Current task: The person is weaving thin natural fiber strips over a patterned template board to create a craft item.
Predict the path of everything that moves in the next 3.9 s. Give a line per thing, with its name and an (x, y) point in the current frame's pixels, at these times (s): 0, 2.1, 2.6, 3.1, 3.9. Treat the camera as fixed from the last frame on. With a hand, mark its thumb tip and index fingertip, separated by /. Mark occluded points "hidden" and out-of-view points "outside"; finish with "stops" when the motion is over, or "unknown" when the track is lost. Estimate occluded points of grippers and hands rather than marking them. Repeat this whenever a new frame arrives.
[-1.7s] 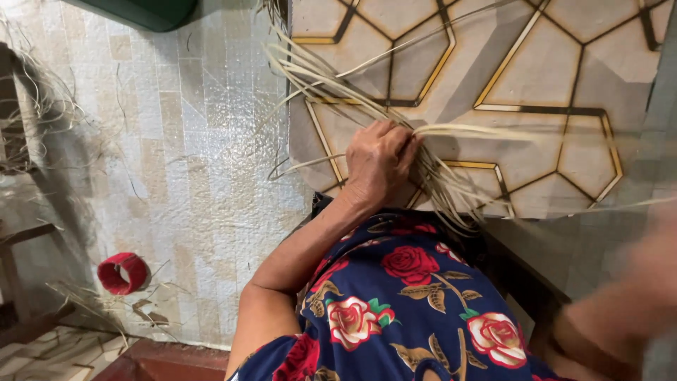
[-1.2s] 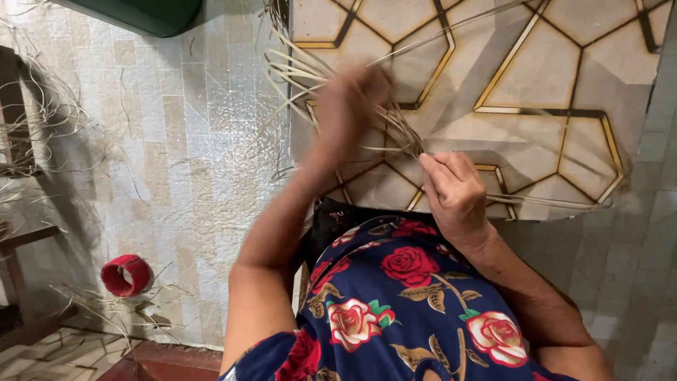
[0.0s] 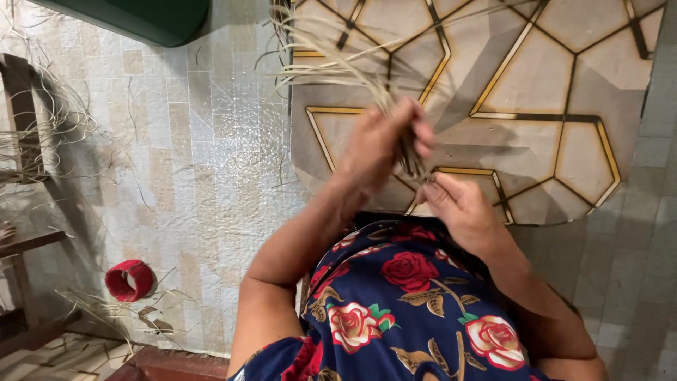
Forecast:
partly woven bundle of pale fiber strips: (420, 175) (431, 152) (431, 151) (412, 141) (417, 179)
single pale fiber strip: hidden hidden hidden (453, 38) (424, 123)
left hand: (411, 96)/(425, 113) (428, 134)/(421, 134) (421, 134)/(413, 135) (378, 134)/(402, 137) (327, 28)/(326, 28)

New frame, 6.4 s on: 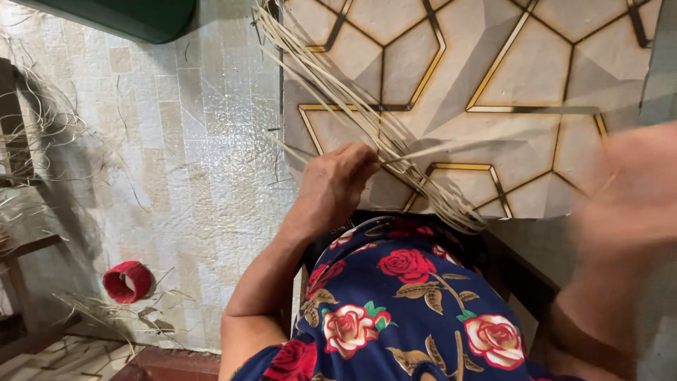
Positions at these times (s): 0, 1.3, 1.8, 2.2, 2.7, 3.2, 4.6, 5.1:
partly woven bundle of pale fiber strips: (415, 177) (438, 139) (439, 142) (444, 142) (443, 138) (433, 134) (426, 128) (427, 135)
single pale fiber strip: (465, 142) (492, 129) (503, 133) (496, 139) (531, 117) (540, 114) (517, 105) (520, 105)
left hand: (377, 161)/(372, 165) (426, 139)/(428, 134) (434, 146)/(432, 143) (437, 145)/(435, 142) (436, 145)/(437, 140) (428, 143)/(421, 141) (422, 140)/(414, 135) (425, 138)/(423, 130)

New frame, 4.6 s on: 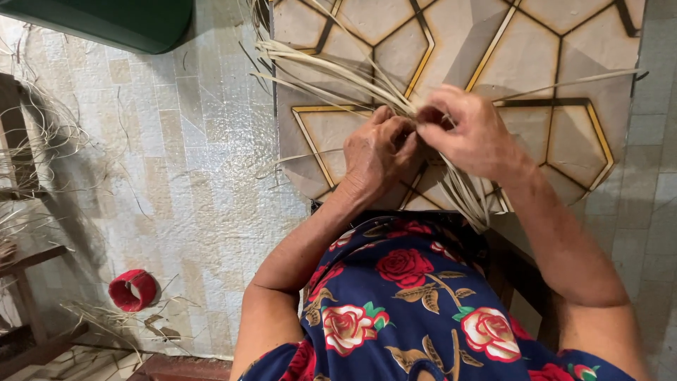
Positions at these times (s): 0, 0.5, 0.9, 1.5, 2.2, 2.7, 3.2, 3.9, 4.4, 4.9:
single pale fiber strip: (508, 98) (510, 98) (502, 106) (503, 104) (518, 77) (515, 96) (501, 81) (502, 92) (503, 80) (509, 71)
left hand: (415, 137)/(407, 133) (418, 135)/(415, 127) (417, 132)/(411, 128) (416, 127)/(413, 119) (416, 130)/(403, 135) (411, 132)/(399, 137) (404, 131)/(395, 136) (414, 134)/(397, 136) (414, 134)/(401, 131) (408, 124)/(396, 132)
right hand: (419, 131)/(416, 127) (423, 158)/(428, 152) (426, 145)/(433, 140) (430, 146)/(426, 141) (429, 136)/(428, 125) (423, 123)/(435, 124) (413, 144)/(420, 137) (422, 146)/(431, 142) (426, 128)/(421, 135) (431, 126)/(435, 114)

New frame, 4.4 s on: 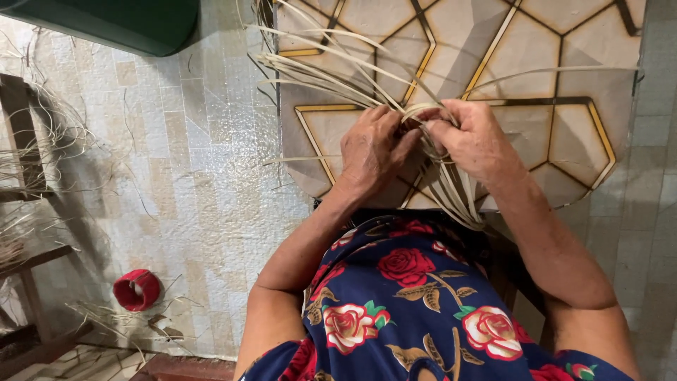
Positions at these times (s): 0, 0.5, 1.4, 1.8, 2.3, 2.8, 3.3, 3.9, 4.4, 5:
partly woven bundle of pale fiber strips: (417, 122) (410, 118) (411, 125) (411, 122) (416, 132) (410, 131) (409, 128) (402, 117) (427, 151) (420, 159)
left hand: (414, 132)/(401, 129) (408, 122)/(397, 130) (409, 128)/(400, 129) (416, 130)/(409, 121) (320, 4)/outside (401, 177)/(399, 168) (405, 134)/(399, 128) (393, 120)/(386, 123) (416, 157)/(423, 154) (412, 80)/(420, 98)
right hand: (426, 126)/(421, 132) (431, 124)/(435, 112) (496, 245)/(476, 216) (415, 158)/(420, 134) (419, 148)/(417, 143) (403, 148)/(415, 141) (415, 142)/(412, 139) (565, 200)/(559, 179) (464, 134)/(424, 159) (444, 175)/(436, 165)

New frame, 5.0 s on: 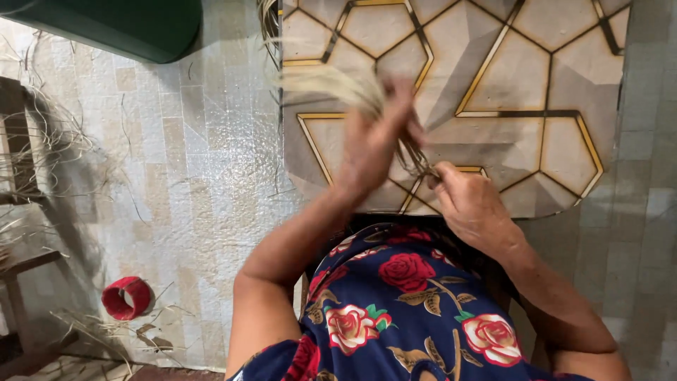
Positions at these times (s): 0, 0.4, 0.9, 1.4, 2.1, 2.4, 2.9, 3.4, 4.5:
partly woven bundle of pale fiber strips: (421, 169) (446, 152) (424, 136) (418, 137) (407, 141) (408, 140) (397, 137) (395, 134) (406, 183)
left hand: (418, 94)/(424, 112) outside (407, 136)/(416, 127) (410, 138)/(409, 127) (405, 129)/(396, 124) (414, 137)/(402, 132) (384, 118)/(384, 125) (388, 119)/(388, 123) (352, 49)/(354, 63)
right hand: (443, 186)/(435, 176) (441, 164)/(458, 186) (428, 147)/(429, 175) (420, 155)/(430, 138) (424, 160)/(418, 145) (420, 160)/(415, 145) outside outside (460, 217)/(459, 213)

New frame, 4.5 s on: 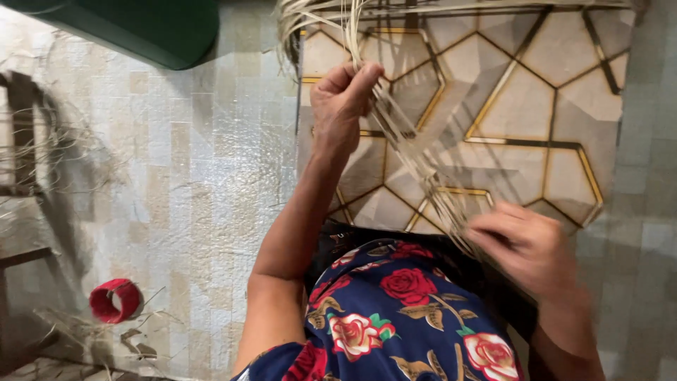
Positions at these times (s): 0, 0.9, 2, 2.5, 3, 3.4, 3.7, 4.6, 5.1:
partly woven bundle of pale fiber strips: (431, 182) (431, 182) (431, 182) (431, 182) (431, 182) (431, 182) (431, 182) (411, 189) (407, 186)
single pale fiber strip: (418, 153) (473, 166) (464, 155) (464, 167) (454, 73) (485, 95) (483, 161) (500, 192) (507, 157)
left hand: (376, 68)/(376, 81) (356, 23)/(347, 32) outside/(274, 8) (255, 4)/(242, 6) (332, 44)/(319, 24) (437, 180)/(435, 164) (401, 187)/(397, 187) (407, 190)/(400, 183) (400, 186)/(400, 181)

